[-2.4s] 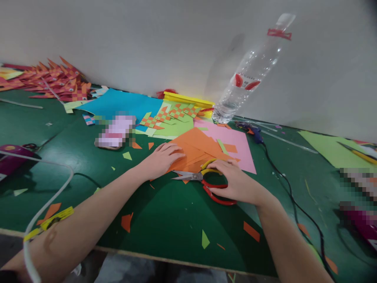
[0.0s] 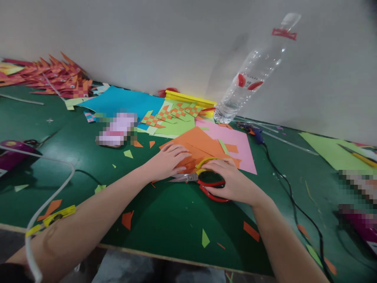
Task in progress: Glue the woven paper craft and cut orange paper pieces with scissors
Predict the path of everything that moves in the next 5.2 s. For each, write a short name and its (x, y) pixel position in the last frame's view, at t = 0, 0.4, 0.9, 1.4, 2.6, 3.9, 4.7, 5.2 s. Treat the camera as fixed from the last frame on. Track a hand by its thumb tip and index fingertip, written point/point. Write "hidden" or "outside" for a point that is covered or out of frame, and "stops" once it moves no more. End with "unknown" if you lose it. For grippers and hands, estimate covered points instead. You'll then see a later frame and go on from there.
left hand: (186, 168)/(191, 157) (181, 168)/(187, 160) (182, 169)/(188, 157) (182, 169)/(187, 155) (182, 170)/(188, 157) (182, 166)/(190, 165) (182, 169)/(190, 158) (182, 170)/(189, 157)
right hand: (207, 187)/(201, 172) (208, 187)/(201, 173) (208, 187)/(200, 173) (206, 187)/(199, 172) (203, 188)/(194, 175) (205, 187)/(199, 174) stops

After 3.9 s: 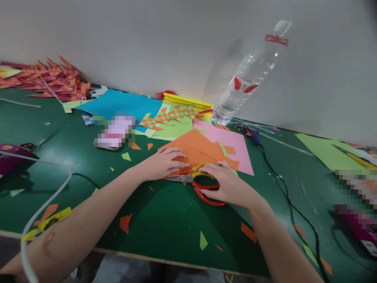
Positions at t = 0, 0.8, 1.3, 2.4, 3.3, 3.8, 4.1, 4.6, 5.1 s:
red and yellow scissors: (196, 179) (195, 181) (194, 182) (204, 184) stops
left hand: (179, 168)/(188, 167) (180, 171)/(187, 160) (180, 171)/(187, 159) (177, 164)/(184, 157) stops
right hand: (202, 189)/(196, 176) (201, 189)/(197, 177) (202, 192)/(196, 178) (211, 195)/(206, 181) (208, 193)/(204, 181) (207, 193)/(201, 179) (210, 192)/(204, 179) stops

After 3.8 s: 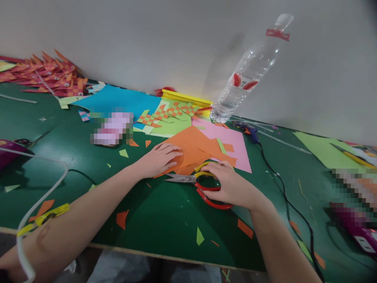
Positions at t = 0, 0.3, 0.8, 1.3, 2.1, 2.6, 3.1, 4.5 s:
red and yellow scissors: (198, 180) (200, 179) (200, 179) (200, 180) (188, 182) (185, 185) (227, 146) (237, 151)
narrow orange paper strip: (185, 162) (185, 162) (185, 163) (184, 163) (184, 162) (185, 162) (183, 162) (173, 135)
left hand: (176, 162)/(181, 156) (176, 163)/(182, 156) (176, 162)/(181, 155) (176, 163)/(181, 155) (178, 164)/(183, 155) (177, 163)/(182, 154) (167, 147)/(172, 143) (168, 146)/(169, 137)
right hand: (205, 190)/(199, 176) (208, 189)/(202, 176) (209, 189)/(203, 177) (209, 189)/(203, 175) (195, 190)/(190, 175) (194, 192)/(187, 179) (226, 154)/(234, 143) (184, 156)/(184, 144)

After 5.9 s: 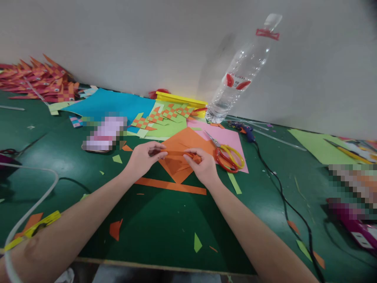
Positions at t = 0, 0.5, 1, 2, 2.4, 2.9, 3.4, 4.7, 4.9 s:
narrow orange paper strip: (175, 155) (175, 151) (176, 141) (166, 138) stops
wide orange paper strip: hidden hidden hidden hidden hidden (184, 160) (175, 151) (163, 155) (154, 150)
left hand: (168, 154)/(166, 151) (168, 152)/(165, 153) (141, 140)/(149, 133) (169, 163)/(175, 165) (173, 169)/(176, 171) (175, 167)/(177, 162) (171, 152)/(173, 146) (178, 167)/(180, 156) (176, 161)/(176, 153)
right hand: (185, 156)/(184, 153) (186, 155)/(186, 150) (208, 148)/(206, 140) (204, 151)/(197, 149) (201, 151)/(201, 148) (193, 154)/(190, 153) (182, 163)/(185, 149) (184, 165)/(183, 166) (179, 169)/(184, 163)

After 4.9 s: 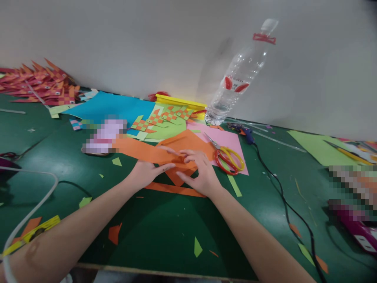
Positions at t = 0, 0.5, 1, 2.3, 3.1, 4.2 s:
wide orange paper strip: (153, 153) (142, 150) (148, 147) (152, 148) (179, 146) (213, 157)
left hand: (175, 163)/(175, 155) (175, 163)/(174, 160) (172, 158)/(168, 157) (171, 155)/(165, 148) (155, 142)/(150, 137) (179, 168)/(176, 166)
right hand: (178, 171)/(183, 166) (180, 167)/(178, 162) (181, 166)/(179, 170) (183, 164)/(182, 171) (211, 145)/(213, 154) (181, 165)/(182, 161)

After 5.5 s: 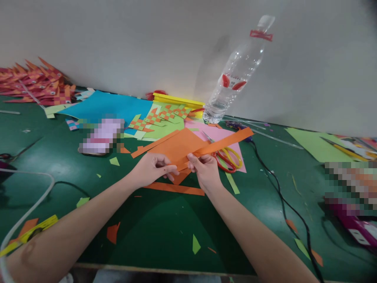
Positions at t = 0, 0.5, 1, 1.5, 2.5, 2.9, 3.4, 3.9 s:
wide orange paper strip: (210, 148) (205, 148) (195, 153) (186, 148) (172, 141) (155, 146) (132, 160) (134, 156)
left hand: (178, 168)/(173, 172) (177, 166)/(172, 171) (172, 165)/(167, 170) (162, 151)/(158, 156) (140, 133)/(139, 136) (147, 137)/(148, 133) (178, 164)/(172, 175) (177, 164)/(172, 175)
right hand: (188, 154)/(192, 164) (197, 147)/(201, 159) (208, 141)/(214, 157) (215, 139)/(218, 152) (204, 143)/(206, 155) (194, 150)/(197, 163) (180, 161)/(183, 171) (179, 162)/(178, 170)

